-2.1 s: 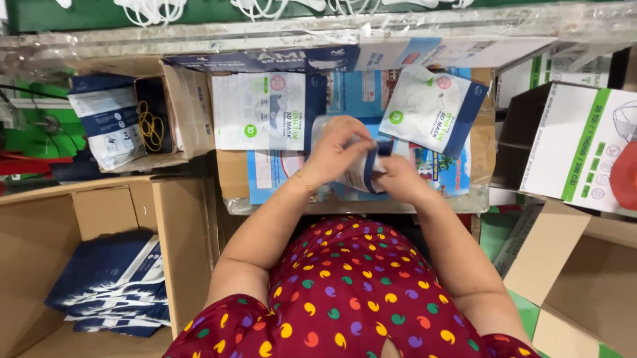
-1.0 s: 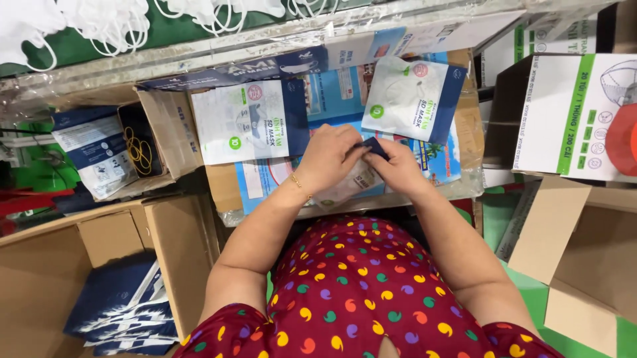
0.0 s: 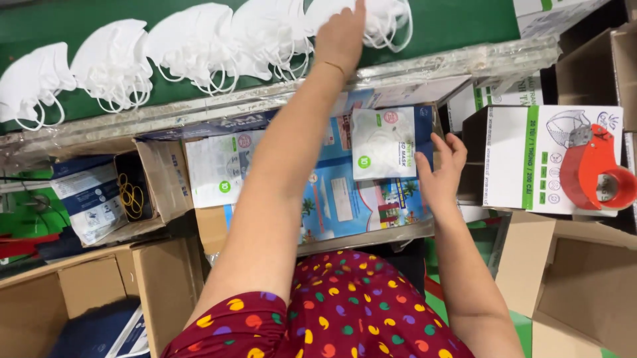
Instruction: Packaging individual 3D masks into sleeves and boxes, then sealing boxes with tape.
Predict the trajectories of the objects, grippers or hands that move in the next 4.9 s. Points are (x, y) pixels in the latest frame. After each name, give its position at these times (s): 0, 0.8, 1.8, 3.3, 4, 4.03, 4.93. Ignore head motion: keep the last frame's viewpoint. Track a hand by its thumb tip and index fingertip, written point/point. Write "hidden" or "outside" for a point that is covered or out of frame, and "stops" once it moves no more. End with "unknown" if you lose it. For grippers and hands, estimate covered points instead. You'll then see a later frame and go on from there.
white and navy mask pouch: (227, 167) (227, 167) (269, 162) (315, 206) (400, 142) (397, 141) (406, 143)
bundle of white masks: (360, 18) (317, 192) (309, 194) hidden hidden hidden hidden
bundle of white masks: (271, 36) hidden hidden hidden (330, 43) (335, 36) (308, 191)
left hand: (358, 37)/(354, 0) (313, 211)/(313, 171) (292, 183)/(285, 176) (306, 182)/(301, 178) (342, 58)/(325, 27) (343, 53)/(325, 23) (302, 205)/(291, 159)
right hand: (416, 155)/(433, 135) (317, 212)/(317, 186) (319, 203)/(318, 191) (332, 202)/(335, 186) (427, 140)/(436, 127) (425, 142)/(441, 123) (321, 204)/(331, 166)

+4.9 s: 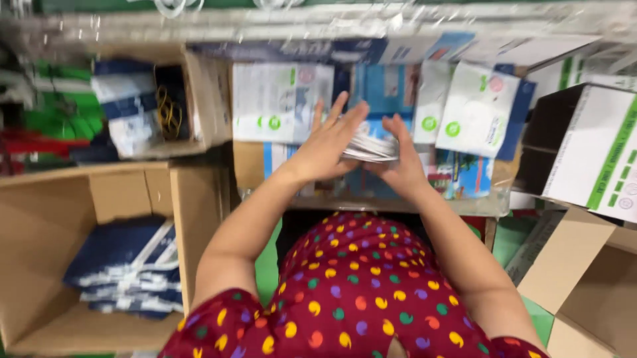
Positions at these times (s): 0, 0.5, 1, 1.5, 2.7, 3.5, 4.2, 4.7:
white and navy mask pouch: (289, 102) (289, 102) (297, 103) (337, 123) (413, 177) (498, 119) (464, 103) (464, 103)
bundle of white masks: (370, 145) (427, 202) (358, 150) (395, 131) hidden hidden hidden hidden
bundle of white masks: outside outside outside outside outside outside outside (404, 20)
left hand: (355, 159)/(358, 105) (337, 124)/(333, 100) (333, 105)/(326, 103) (370, 148)/(368, 145) (418, 158)/(413, 149) (471, 125)/(457, 78) (425, 25)/outside (377, 57)/(373, 31)
right hand: (374, 162)/(396, 122) (432, 172)/(422, 162) (380, 168)/(368, 152) (383, 143)/(387, 134) (417, 171)/(417, 170) (524, 123)/(520, 123) (432, 117)/(442, 87) (446, 120)/(483, 71)

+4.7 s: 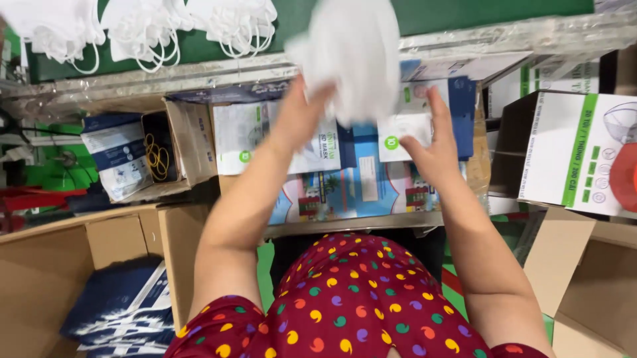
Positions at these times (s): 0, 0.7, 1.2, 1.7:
white and navy mask pouch: (314, 141) (314, 141) (301, 135) (302, 133)
bundle of white masks: (350, 58) (354, 193) (426, 221) (357, 191)
left hand: (335, 90)/(330, 68) (337, 208)/(350, 165) (336, 144)/(333, 127) (336, 140)/(331, 130)
right hand: (404, 139)/(429, 92) (357, 205)/(361, 182) (411, 205)/(405, 186) (378, 204)/(361, 190)

